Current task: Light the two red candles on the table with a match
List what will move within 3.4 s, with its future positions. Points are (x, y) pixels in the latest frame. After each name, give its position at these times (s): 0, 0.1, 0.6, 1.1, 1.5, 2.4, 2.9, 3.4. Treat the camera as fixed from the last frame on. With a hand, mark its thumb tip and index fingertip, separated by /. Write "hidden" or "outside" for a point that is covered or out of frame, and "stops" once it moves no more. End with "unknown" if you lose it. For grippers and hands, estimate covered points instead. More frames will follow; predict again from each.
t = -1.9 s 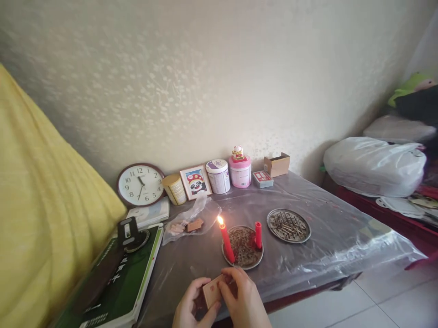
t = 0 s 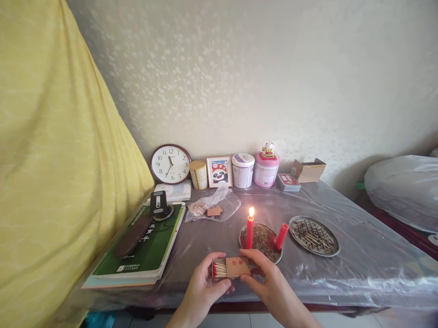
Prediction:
brown cardboard matchbox: (234, 267) (234, 267) (229, 279) (230, 281) (241, 284) (230, 289) (234, 272) (233, 268)
wooden matchstick: hidden hidden hidden hidden (247, 254) (236, 264) (242, 262) (240, 263)
left hand: (229, 278)/(226, 257) (230, 277)/(227, 260) (234, 287)/(236, 270) (235, 291)/(239, 274) (239, 297)/(237, 275) (226, 279)/(237, 264) (233, 285)/(235, 268) (228, 279)/(233, 262)
right hand: (244, 275)/(239, 253) (244, 277)/(238, 255) (236, 279)/(228, 283) (237, 280)/(232, 290) (248, 254)/(246, 263) (239, 261)/(236, 274) (244, 262)/(239, 270) (242, 263)/(238, 270)

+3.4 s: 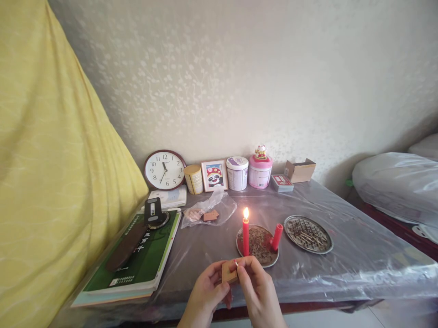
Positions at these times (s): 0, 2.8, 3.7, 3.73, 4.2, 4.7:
brown cardboard matchbox: (230, 272) (200, 260) (210, 262) (210, 262) (215, 265) (215, 265)
wooden matchstick: (237, 266) (233, 261) (237, 255) (237, 255) (232, 262) (231, 264)
left hand: (226, 284)/(230, 266) (190, 265)/(203, 254) (202, 268)/(214, 256) (203, 268)/(214, 257) (210, 273)/(217, 260) (211, 274)/(217, 261)
right hand: (239, 266)/(235, 273) (232, 261)/(228, 265) (239, 256)/(235, 253) (239, 256)/(235, 254) (237, 266)/(232, 263) (236, 268)/(233, 269)

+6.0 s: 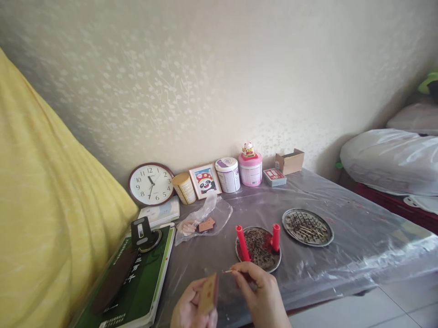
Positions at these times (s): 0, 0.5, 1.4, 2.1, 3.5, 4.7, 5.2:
brown cardboard matchbox: (209, 293) (177, 272) (179, 271) (184, 268) (209, 267) stops
left hand: (194, 309)/(206, 280) (169, 275)/(180, 266) (172, 274)/(181, 269) (177, 276)/(185, 266) (205, 279)/(207, 258) stops
right hand: (234, 270)/(230, 274) (241, 262)/(236, 267) (240, 262)/(239, 270) (239, 261)/(238, 270) (235, 264)/(235, 273) stops

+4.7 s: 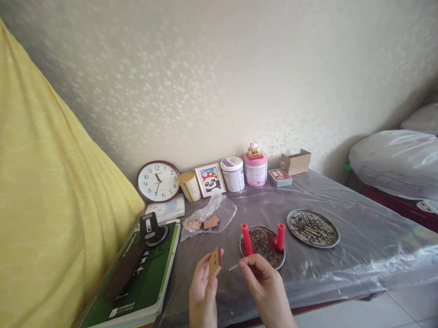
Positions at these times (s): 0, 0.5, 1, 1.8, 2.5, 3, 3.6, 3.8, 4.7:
brown cardboard matchbox: (216, 262) (216, 262) (216, 262) (216, 262) (207, 263) (201, 261) (217, 269) (232, 277) (238, 287)
wooden matchstick: (233, 267) (233, 267) (233, 267) (233, 267) (244, 262) (315, 228) hidden hidden hidden
left hand: (210, 273)/(213, 254) (210, 273)/(213, 253) (210, 273)/(213, 254) (210, 274)/(213, 254) (204, 272)/(206, 257) (195, 266)/(198, 257) (218, 276)/(207, 261) (235, 288)/(218, 267) (238, 296)/(233, 278)
right hand: (240, 262)/(239, 269) (240, 261)/(239, 270) (240, 261)/(239, 270) (240, 262)/(239, 271) (255, 255)/(253, 265) (321, 231)/(318, 232) (296, 244)/(292, 241) (241, 279)/(237, 271) (248, 277)/(245, 269)

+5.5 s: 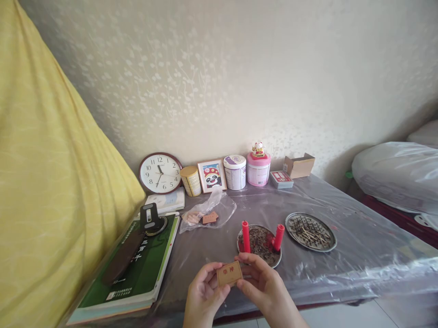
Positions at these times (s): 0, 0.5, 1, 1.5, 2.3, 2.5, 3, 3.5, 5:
brown cardboard matchbox: (229, 274) (229, 275) (230, 273) (233, 278) (230, 288) (230, 293) (242, 298) (235, 301) (224, 273)
wooden matchstick: hidden hidden hidden hidden hidden hidden (241, 270) (251, 257) (252, 262)
left hand: (227, 284)/(221, 266) (228, 286)/(221, 268) (220, 277)/(221, 262) (221, 274)/(222, 269) (238, 299)/(237, 275) (241, 305)/(243, 281) (248, 314)/(245, 287) (238, 302)/(242, 275) (219, 288)/(227, 263)
right hand: (237, 280)/(238, 258) (237, 279)/(241, 276) (239, 278)/(243, 275) (241, 290)/(235, 267) (239, 290)/(231, 293) (236, 294)/(231, 302) (244, 269)/(241, 276) (250, 258)/(250, 269) (251, 265)/(245, 256)

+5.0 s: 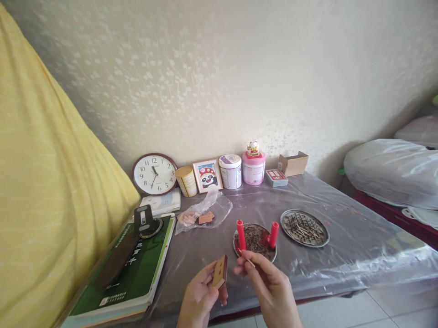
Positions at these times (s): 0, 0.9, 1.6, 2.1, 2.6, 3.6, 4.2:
brown cardboard matchbox: (220, 272) (221, 275) (187, 253) stops
wooden matchstick: (247, 260) (234, 275) (242, 253) (242, 257) (241, 258) (239, 261) (238, 263)
left hand: (214, 287)/(222, 262) (217, 289)/(224, 265) (181, 263)/(189, 252) (178, 260)/(187, 248) stops
right hand: (246, 263)/(240, 255) (246, 282)/(237, 279) (251, 251)/(244, 251) (248, 251)/(246, 264) (248, 252)/(246, 264) (244, 257)/(244, 267) (242, 259)/(242, 269)

